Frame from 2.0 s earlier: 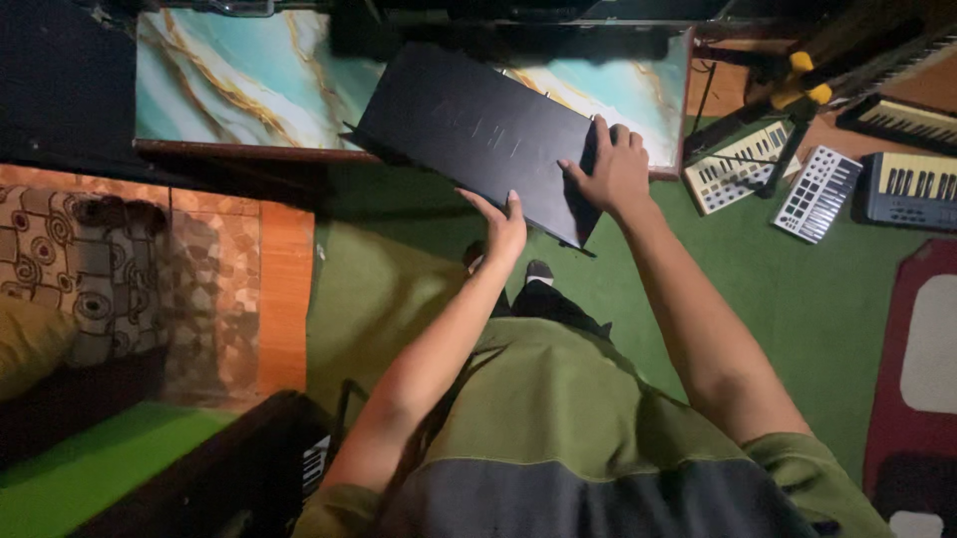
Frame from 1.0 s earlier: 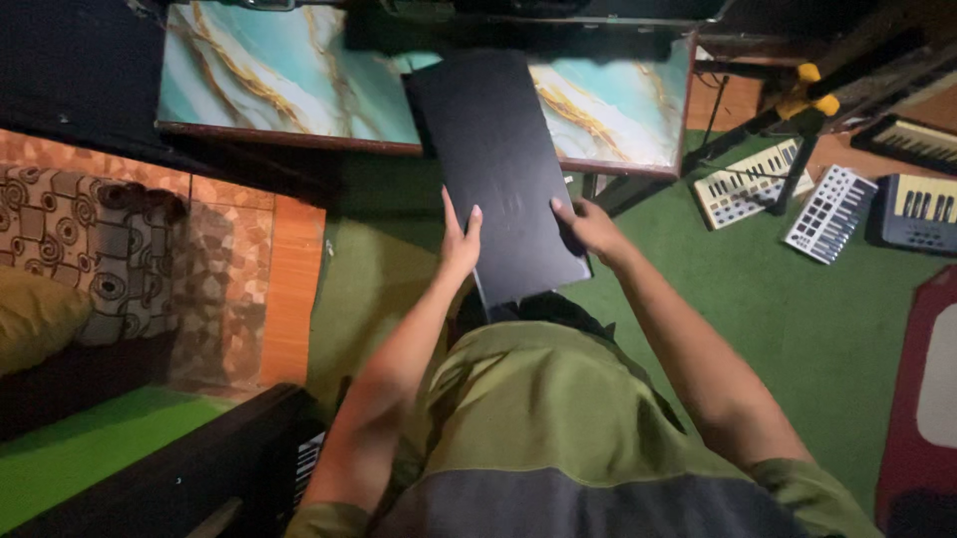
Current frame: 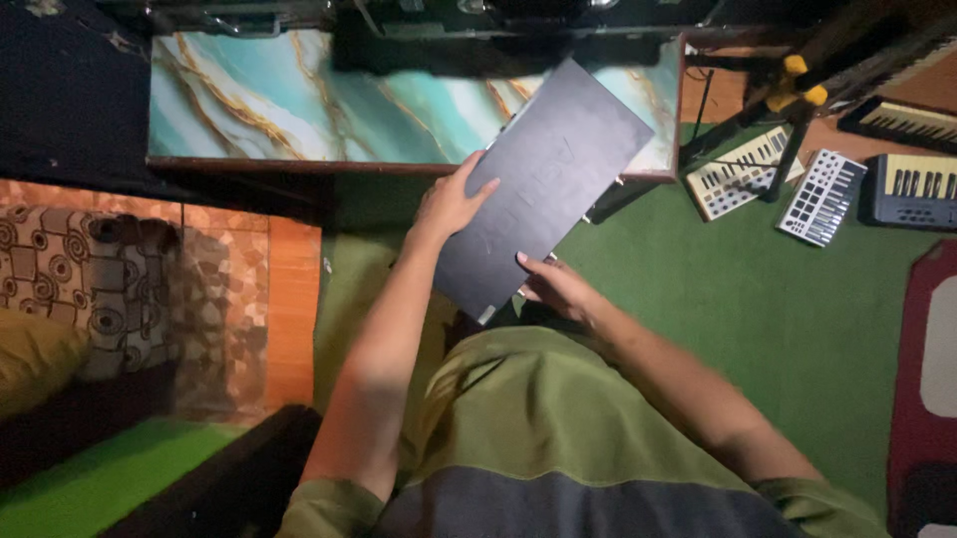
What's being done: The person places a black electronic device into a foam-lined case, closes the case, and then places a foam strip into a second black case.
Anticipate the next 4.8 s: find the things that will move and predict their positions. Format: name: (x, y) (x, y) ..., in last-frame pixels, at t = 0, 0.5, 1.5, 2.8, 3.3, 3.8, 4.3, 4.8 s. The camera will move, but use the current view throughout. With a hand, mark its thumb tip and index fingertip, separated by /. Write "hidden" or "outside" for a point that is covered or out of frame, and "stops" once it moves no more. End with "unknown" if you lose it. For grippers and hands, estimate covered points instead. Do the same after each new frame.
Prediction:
black Ashley electronic device: (541, 191) (533, 162) (522, 137) (536, 131) (528, 123) (534, 133) (523, 144) (490, 122)
left hand: (496, 185)/(477, 149) (496, 144)/(486, 107) (505, 101)/(505, 78) (527, 81)/(515, 62) (446, 121)/(407, 87) (439, 141)/(403, 126) (399, 147)/(379, 121) (287, 161)/(270, 80)
right hand: (523, 257)/(515, 268) (526, 227)/(543, 201) (542, 198)/(533, 119) (548, 85)/(598, 65) (591, 103)/(637, 57) (628, 127)/(665, 105) (650, 141)/(671, 112) (678, 177)/(711, 104)

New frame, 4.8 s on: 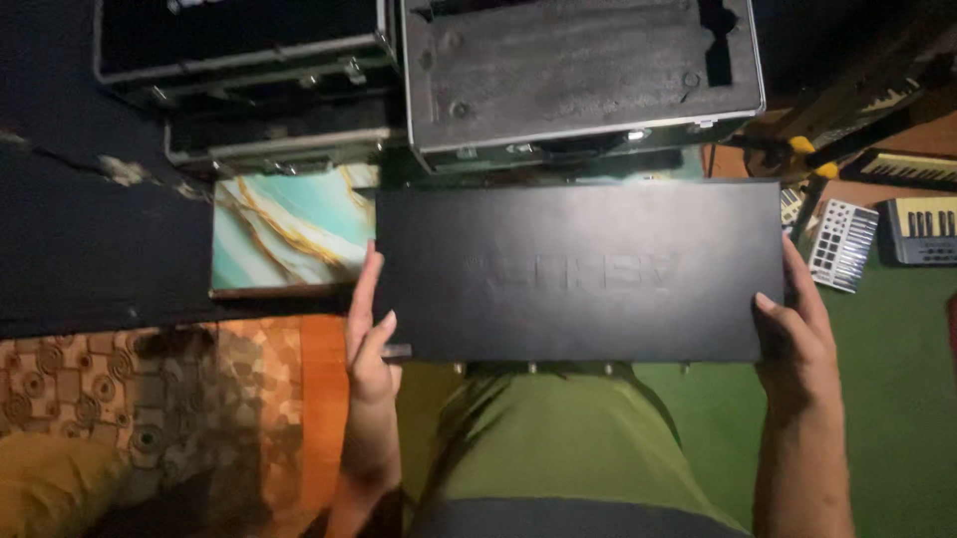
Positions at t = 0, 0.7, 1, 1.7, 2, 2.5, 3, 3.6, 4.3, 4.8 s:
black Ashley electronic device: (577, 272) (590, 188) (604, 112) (576, 24) (577, 29) (576, 21) (572, 33) stops
left hand: (394, 324)/(375, 253) (410, 235)/(397, 170) (436, 171)/(410, 110) (456, 52)/(415, 23) (443, 44)/(415, 33) (442, 40)/(417, 40) (446, 47)/(418, 48) (443, 49)/(424, 35) (460, 51)/(426, 23) (459, 52)/(445, 23)
right hand: (763, 309)/(776, 235) (782, 202)/(796, 149) (795, 98)/(802, 56) (730, 15)/outside (722, 14)/outside outside (705, 5)/outside (702, 13)/outside (697, 62)/(728, 22) (715, 75)/(732, 34)

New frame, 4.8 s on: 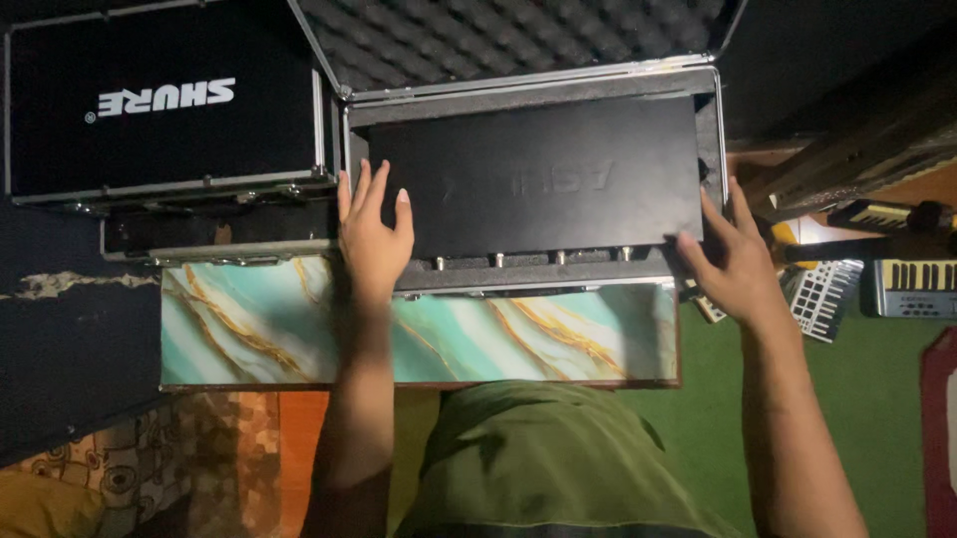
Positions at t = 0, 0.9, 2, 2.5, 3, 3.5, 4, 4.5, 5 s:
black foam-lined Ashley case: (529, 102) (529, 102) (529, 102) (529, 102) (529, 102) (529, 102) (529, 102) (529, 102) (511, 53)
left hand: (401, 195)/(386, 162) (411, 202)/(392, 167) (392, 204)/(349, 160) (414, 202)/(387, 159) (418, 206)/(387, 160) (425, 231)/(402, 185) (438, 240)/(413, 201) (443, 30)/outside outside
right hand: (680, 238)/(702, 189) (660, 192)/(697, 130) (625, 165)/(682, 99) (625, 166)/(678, 103) (630, 191)/(669, 140) (617, 215)/(666, 161) (618, 214)/(659, 171) outside outside

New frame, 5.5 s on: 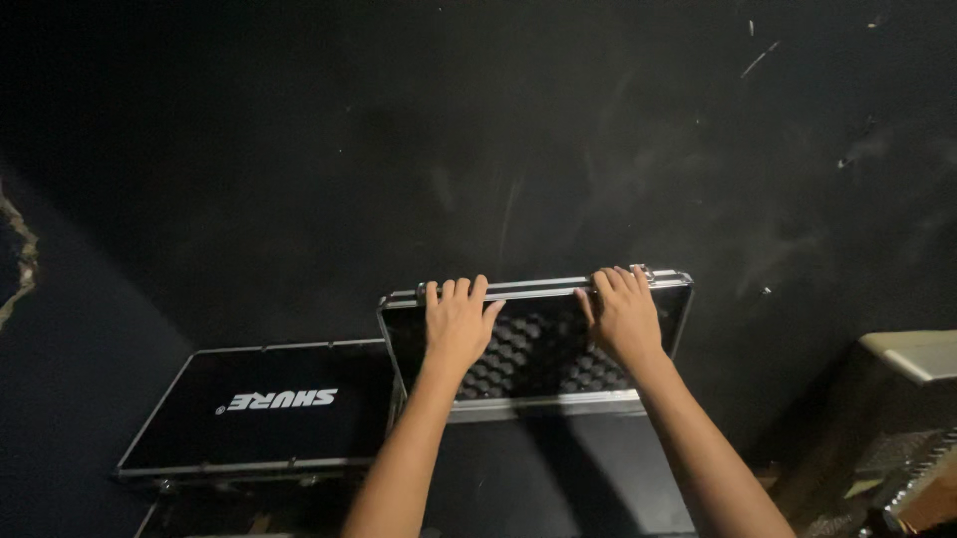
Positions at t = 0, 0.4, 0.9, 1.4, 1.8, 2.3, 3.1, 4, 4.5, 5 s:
black foam-lined Ashley case: (535, 392) (544, 422) (560, 471) (552, 464) (548, 461) (548, 463) (549, 460) stops
left hand: (499, 303)/(481, 280) (507, 369)/(482, 342) (519, 508)/(503, 463) outside/(516, 522) outside/(515, 536) outside/(508, 531) outside/(398, 522) outside/(404, 525) outside/(397, 533) outside/(400, 530)
right hand: (580, 288)/(599, 276) (598, 362)/(619, 324) (618, 500)/(633, 453) outside/(627, 515) outside/(610, 532) outside/(616, 532) outside/(737, 503) outside/(729, 524) outside outside

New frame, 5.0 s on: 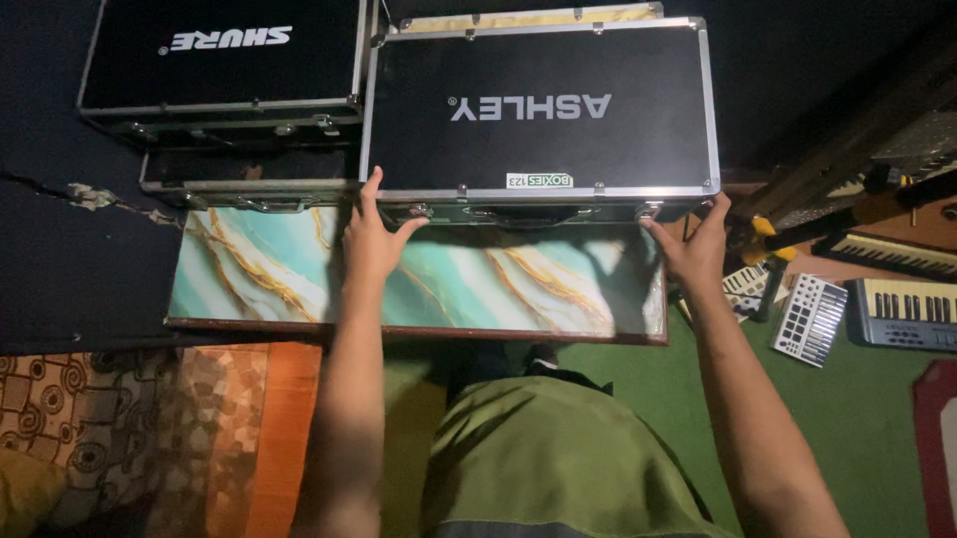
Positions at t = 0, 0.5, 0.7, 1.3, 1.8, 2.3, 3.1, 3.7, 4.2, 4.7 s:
black foam-lined Ashley case: (538, 115) (536, 112) (536, 106) (537, 105) (536, 107) (538, 103) (532, 89) (528, 40) outside (517, 15)
left hand: (424, 222)/(373, 167) (429, 222)/(371, 170) (430, 217)/(372, 167) (426, 217)/(369, 169) (427, 217)/(370, 172) (426, 217)/(371, 172) (481, 218)/(454, 159) (470, 155)/(454, 101) (457, 115)/(447, 58) (456, 121)/(442, 62)
right hand: (642, 223)/(707, 190) (637, 220)/(699, 181) (641, 214)/(697, 184) (638, 216)/(704, 180) (638, 214)/(707, 182) (647, 212)/(705, 185) (570, 222)/(612, 157) (561, 161)/(589, 111) (549, 126)/(577, 77) (553, 135)/(577, 83)

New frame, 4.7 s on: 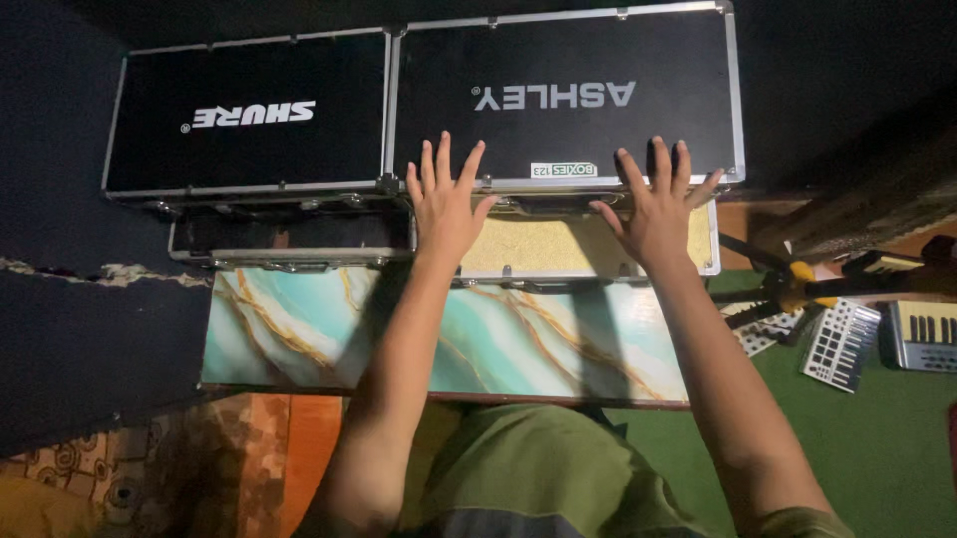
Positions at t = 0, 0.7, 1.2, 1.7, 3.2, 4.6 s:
black foam-lined Ashley case: (562, 102) (573, 121) stops
left hand: (494, 199)/(480, 143) (549, 329)/(539, 286) (546, 407)/(537, 425) (583, 421)/(586, 398) outside outside
right hand: (595, 209)/(622, 156) (650, 305)/(664, 264) (692, 420)/(686, 429) (718, 489)/(728, 460) outside outside

